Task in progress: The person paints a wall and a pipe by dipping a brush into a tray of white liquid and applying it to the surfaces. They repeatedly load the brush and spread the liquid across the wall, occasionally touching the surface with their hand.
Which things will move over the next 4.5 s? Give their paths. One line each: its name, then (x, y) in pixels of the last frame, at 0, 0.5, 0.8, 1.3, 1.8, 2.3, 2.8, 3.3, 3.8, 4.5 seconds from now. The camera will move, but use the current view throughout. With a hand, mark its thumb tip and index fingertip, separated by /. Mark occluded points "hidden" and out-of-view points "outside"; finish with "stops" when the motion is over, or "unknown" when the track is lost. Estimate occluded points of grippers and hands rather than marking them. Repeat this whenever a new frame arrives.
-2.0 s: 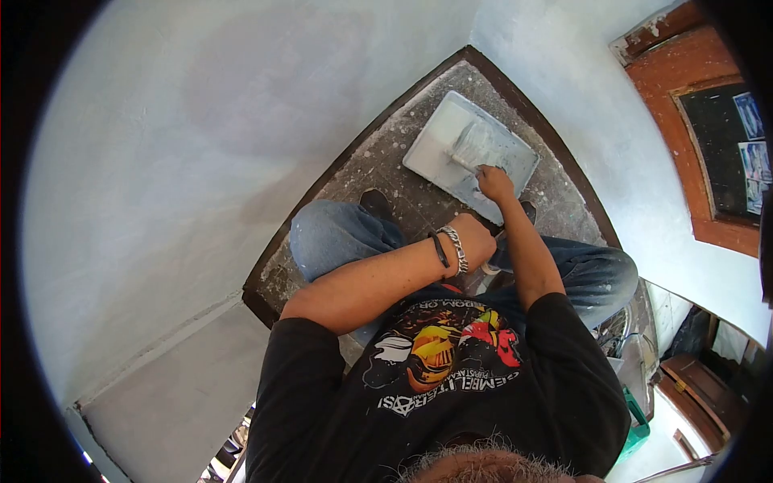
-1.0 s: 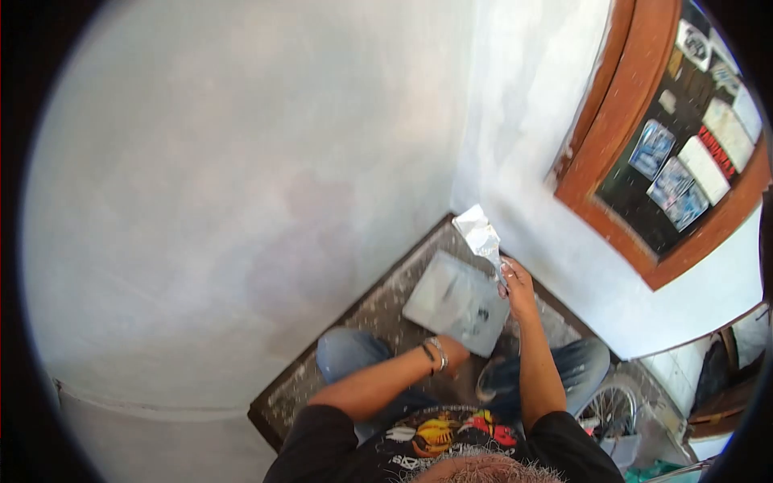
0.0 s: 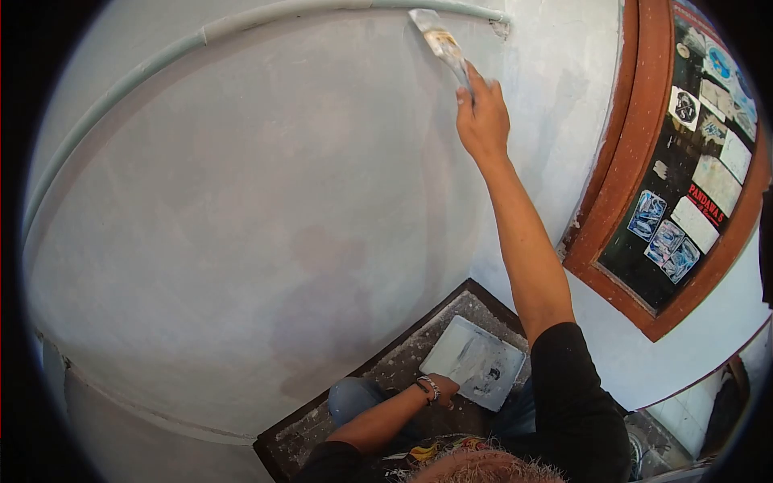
paint brush with blue-gray handle: (449, 52) (416, 55) (408, 44) (424, 59) (501, 59) (492, 62) (471, 90) (472, 59) (478, 126) (483, 169)
right hand: (463, 94)/(464, 67) (435, 98)/(433, 70) (431, 89)/(431, 60) (446, 100)/(443, 73) (508, 89)/(512, 71) (502, 95)/(506, 75) (489, 130)/(490, 104) (484, 100)/(486, 75) (496, 166)/(495, 143) (510, 171)/(511, 182)

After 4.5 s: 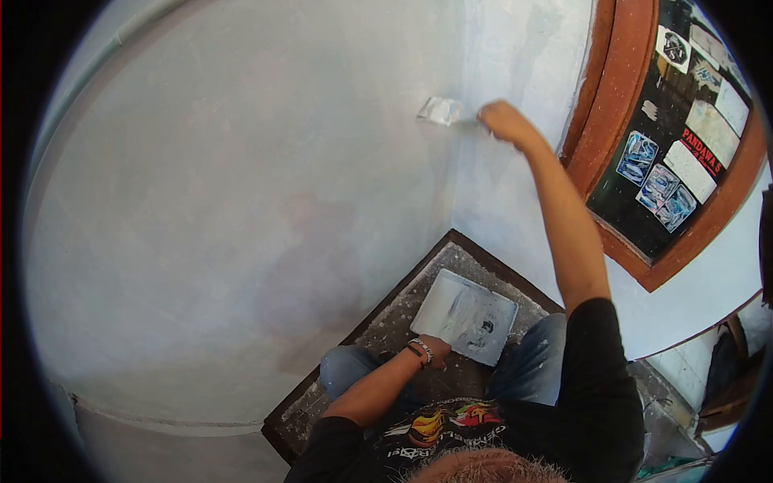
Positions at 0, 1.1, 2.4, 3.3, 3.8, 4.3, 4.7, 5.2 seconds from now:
paint brush with blue-gray handle: (449, 114) (468, 145) (440, 95) (442, 18) (439, 17) (415, 14) (476, 23) (476, 11)
left hand: (441, 370)/(438, 355) (443, 370)/(440, 355) (409, 344)/(401, 330) stops
right hand: (480, 112)/(482, 124) (486, 156)/(482, 154) (473, 105)/(459, 96) (483, 54)/(462, 30) (485, 60)/(460, 33) (447, 49)/(438, 24) (497, 56)/(497, 36) (499, 39)/(494, 22)

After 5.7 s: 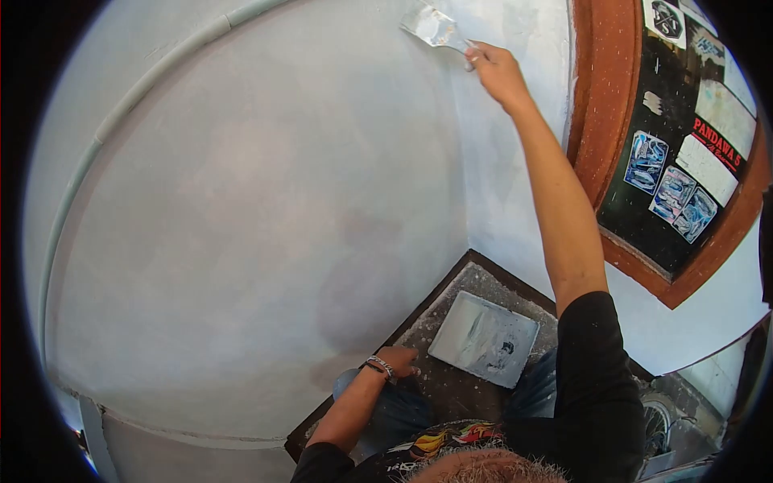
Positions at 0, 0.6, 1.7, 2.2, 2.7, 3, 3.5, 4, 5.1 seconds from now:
paint brush with blue-gray handle: (442, 31) (435, 49) (425, 69) (429, 87) (391, 81) (281, 85) (215, 83) (384, 234) (478, 345)
right hand: (468, 51)/(464, 44) (462, 70)/(460, 58) (453, 99)/(447, 78) (458, 82)/(449, 80) (426, 113)/(412, 88) (342, 112)/(313, 85) (254, 113)/(243, 88) (422, 243)/(407, 225) (492, 354)/(490, 350)

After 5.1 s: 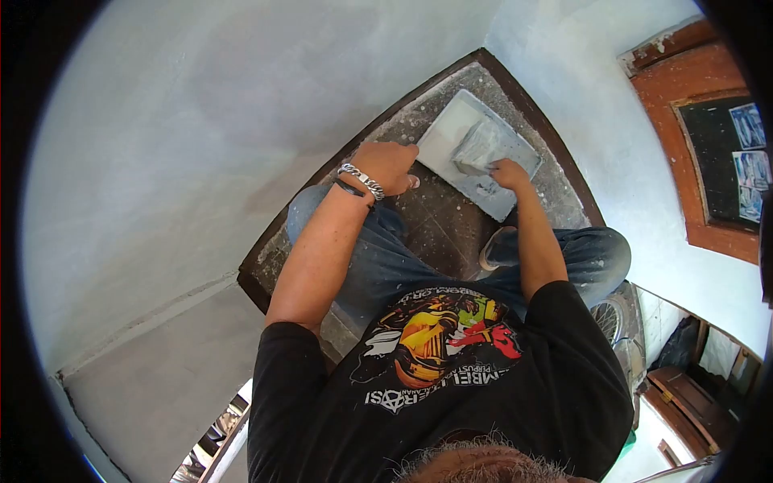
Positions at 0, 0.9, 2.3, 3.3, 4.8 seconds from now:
left hand: (413, 182)/(407, 159) (402, 187)/(394, 160) (382, 197)/(370, 176) (380, 199)/(368, 176) (378, 202)/(366, 179)

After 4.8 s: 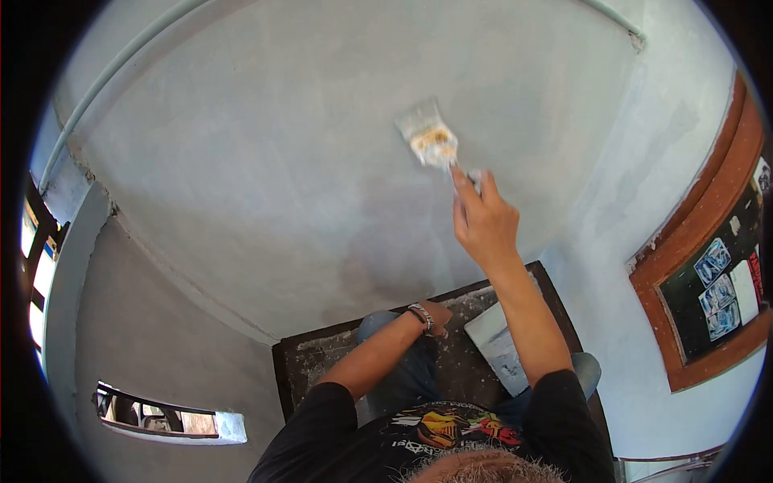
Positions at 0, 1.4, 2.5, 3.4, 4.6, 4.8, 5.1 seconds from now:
paint brush with blue-gray handle: (436, 146) (484, 195) (525, 122) (583, 121) (516, 112) (493, 215) (501, 218)
left hand: (444, 337)/(441, 321) (446, 339)/(444, 323) (457, 336)/(453, 320) (449, 338)/(446, 322) (459, 337)/(457, 322) (466, 339)/(465, 323) (465, 340)/(464, 324)
right hand: (461, 198)/(454, 171) (501, 237)/(501, 212) (532, 170)/(537, 148) (583, 164)/(597, 142) (525, 157)/(536, 134) (505, 247)/(511, 228) (521, 247)/(507, 251)

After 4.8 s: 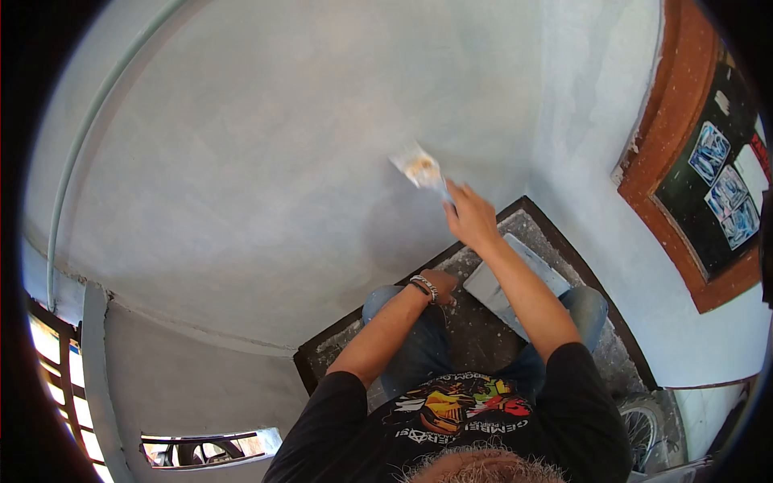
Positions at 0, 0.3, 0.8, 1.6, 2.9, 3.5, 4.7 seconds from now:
paint brush with blue-gray handle: (424, 171) (426, 174) (404, 178) (474, 220) (568, 202) (573, 201) (555, 242)
left hand: (452, 303)/(448, 286) (452, 304)/(448, 287) (441, 308)/(437, 292) (461, 304)/(456, 288) (470, 290)/(464, 274) (464, 291)/(458, 276) (485, 298)/(478, 278)
right hand: (448, 201)/(450, 179) (458, 198)/(447, 205) (430, 199)/(432, 207) (486, 237)/(482, 246) (573, 238)/(565, 242) (577, 239)/(569, 240) (537, 256)/(549, 243)

